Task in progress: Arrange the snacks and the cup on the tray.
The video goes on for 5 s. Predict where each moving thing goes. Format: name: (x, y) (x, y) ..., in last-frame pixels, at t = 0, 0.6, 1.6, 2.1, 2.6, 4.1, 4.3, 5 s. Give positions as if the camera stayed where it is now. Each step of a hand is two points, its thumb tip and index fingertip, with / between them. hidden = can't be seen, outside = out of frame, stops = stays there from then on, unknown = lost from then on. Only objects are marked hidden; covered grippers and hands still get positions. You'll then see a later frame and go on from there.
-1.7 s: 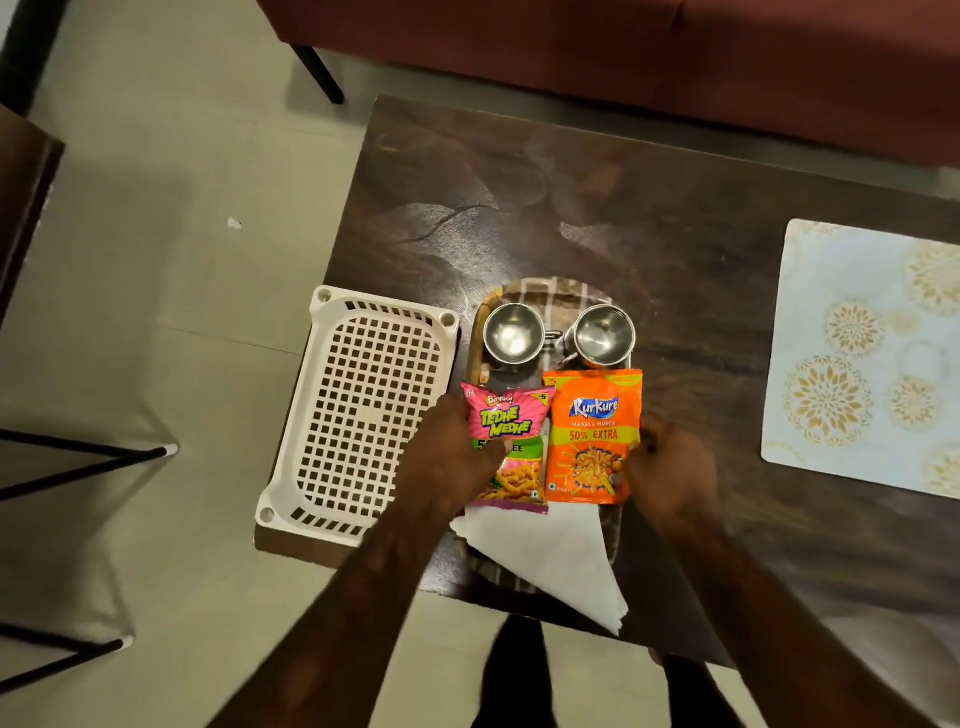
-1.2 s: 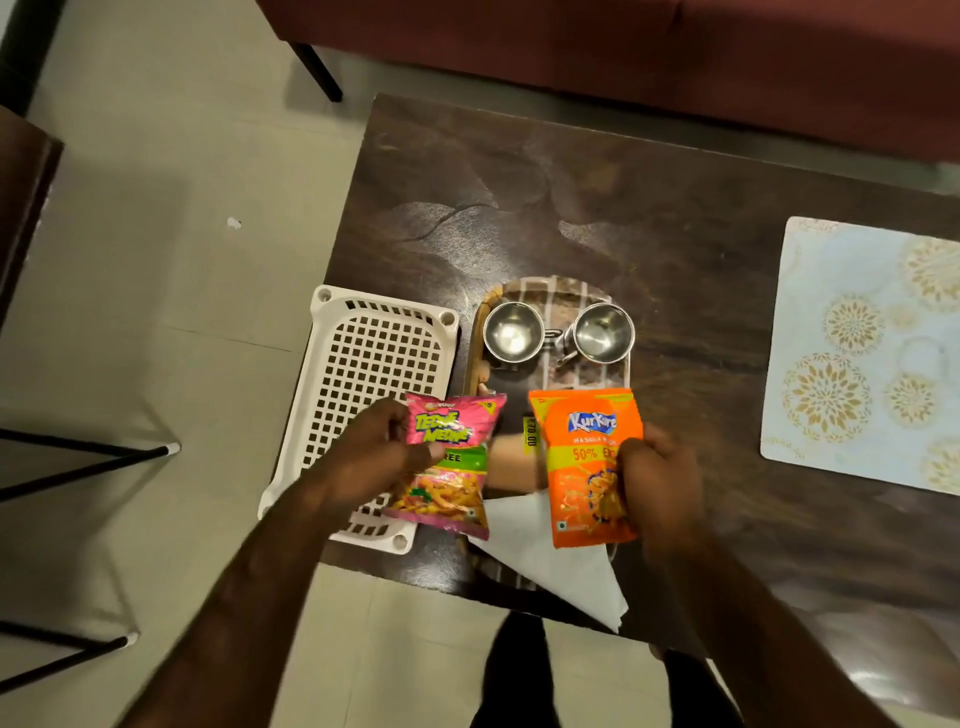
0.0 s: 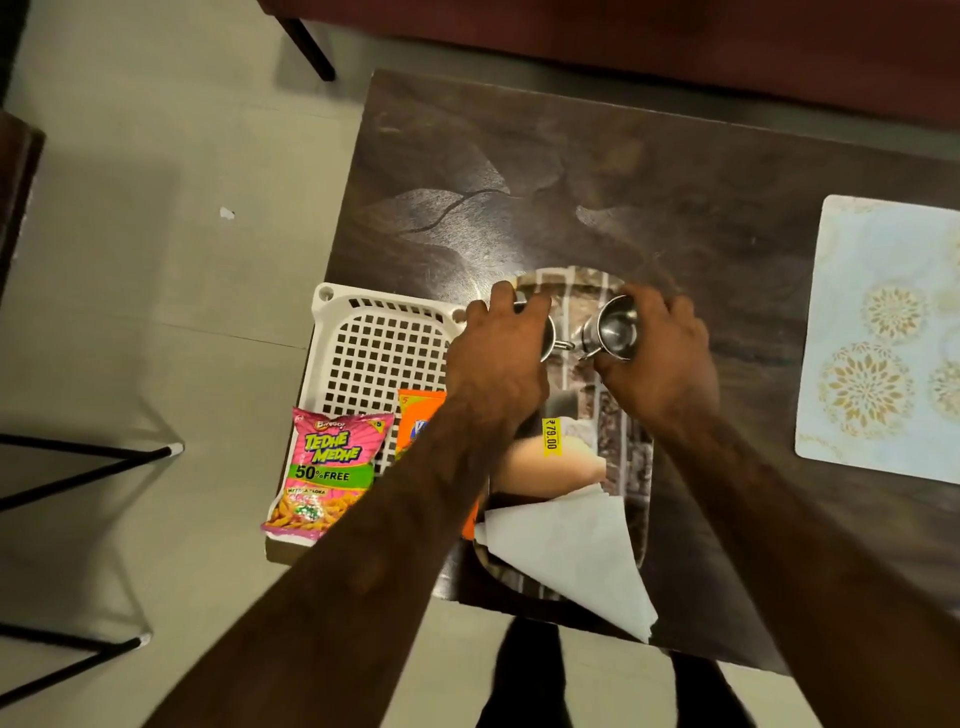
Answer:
steel cup: (533, 332) (354, 341) (342, 337) stops
steel cup: (618, 329) (431, 358) (417, 353) stops
folded white paper napkin: (578, 548) (578, 548) (561, 548) (556, 576) (564, 547) (560, 555) (563, 547) (558, 560)
left hand: (535, 362)/(539, 294) (332, 377)/(365, 310) (561, 627)/(553, 603) (577, 609)/(563, 565) (565, 547)/(560, 527) (487, 554)/(472, 504) (483, 565)/(474, 506) (364, 499)/(350, 476)
right hand: (596, 360)/(626, 288) (455, 392)/(419, 313) (584, 542)/(577, 495) (577, 547)/(576, 511) (575, 590)/(572, 557) (543, 595)/(550, 566) (552, 587)/(553, 576) (462, 482)/(474, 503)

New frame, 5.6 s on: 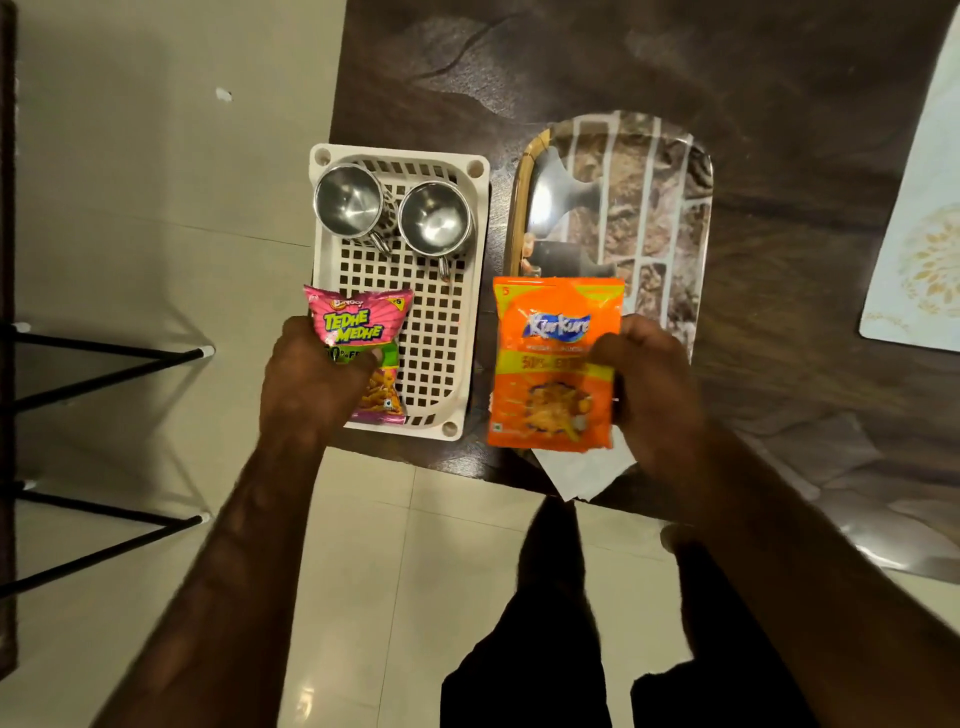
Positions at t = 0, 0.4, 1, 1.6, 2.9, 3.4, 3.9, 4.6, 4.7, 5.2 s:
pink Tedhe Medhe snack packet: (360, 354) (377, 363) (541, 317) (549, 331) stops
orange Kurkure snack packet: (555, 363) (686, 330) (657, 318) stops
steel cup: (351, 203) (351, 203) (351, 203) (351, 203) (484, 176) (591, 167) stops
steel cup: (435, 219) (435, 219) (435, 219) (435, 219) (600, 131) (687, 171) stops
white plastic basket: (396, 291) (396, 291) (396, 291) (396, 291) (396, 291) (396, 291) (396, 291) (400, 304) (399, 310) (384, 319)
left hand: (380, 350)/(336, 337) (429, 363)/(379, 323) (585, 324)/(520, 266) (486, 310)/(459, 270) (513, 223)/(470, 131) (611, 208)/(583, 116) (570, 217)/(537, 114) (342, 393)/(317, 324) (338, 399)/(315, 332) (301, 402)/(265, 363)
right hand: (592, 345)/(591, 337) (712, 320)/(713, 299) (688, 314)/(698, 289) (658, 302)/(678, 239) (560, 178)/(613, 88) (642, 201)/(700, 138) (633, 210)/(695, 139) (687, 212)/(717, 178) (687, 218)/(718, 182) (710, 231)/(730, 188)

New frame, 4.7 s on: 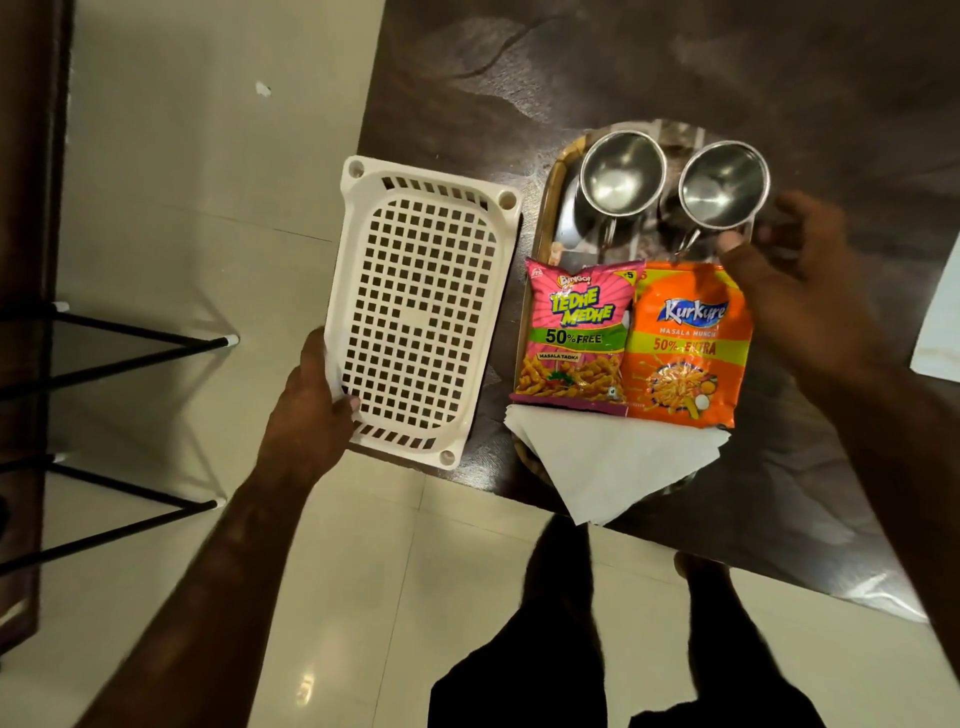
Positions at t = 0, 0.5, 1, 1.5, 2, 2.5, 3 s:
printed serving tray: (636, 312) (636, 312) (636, 312) (635, 327) (833, 361) outside outside
left hand: (351, 400)/(333, 332) (315, 402)/(282, 360) (576, 500)/(560, 484) (590, 489)/(559, 449) (674, 498)/(666, 435) outside outside
right hand: (727, 236)/(764, 198) (751, 250)/(776, 205) (727, 17)/(708, 55) (641, 80)/(645, 144) outside outside outside

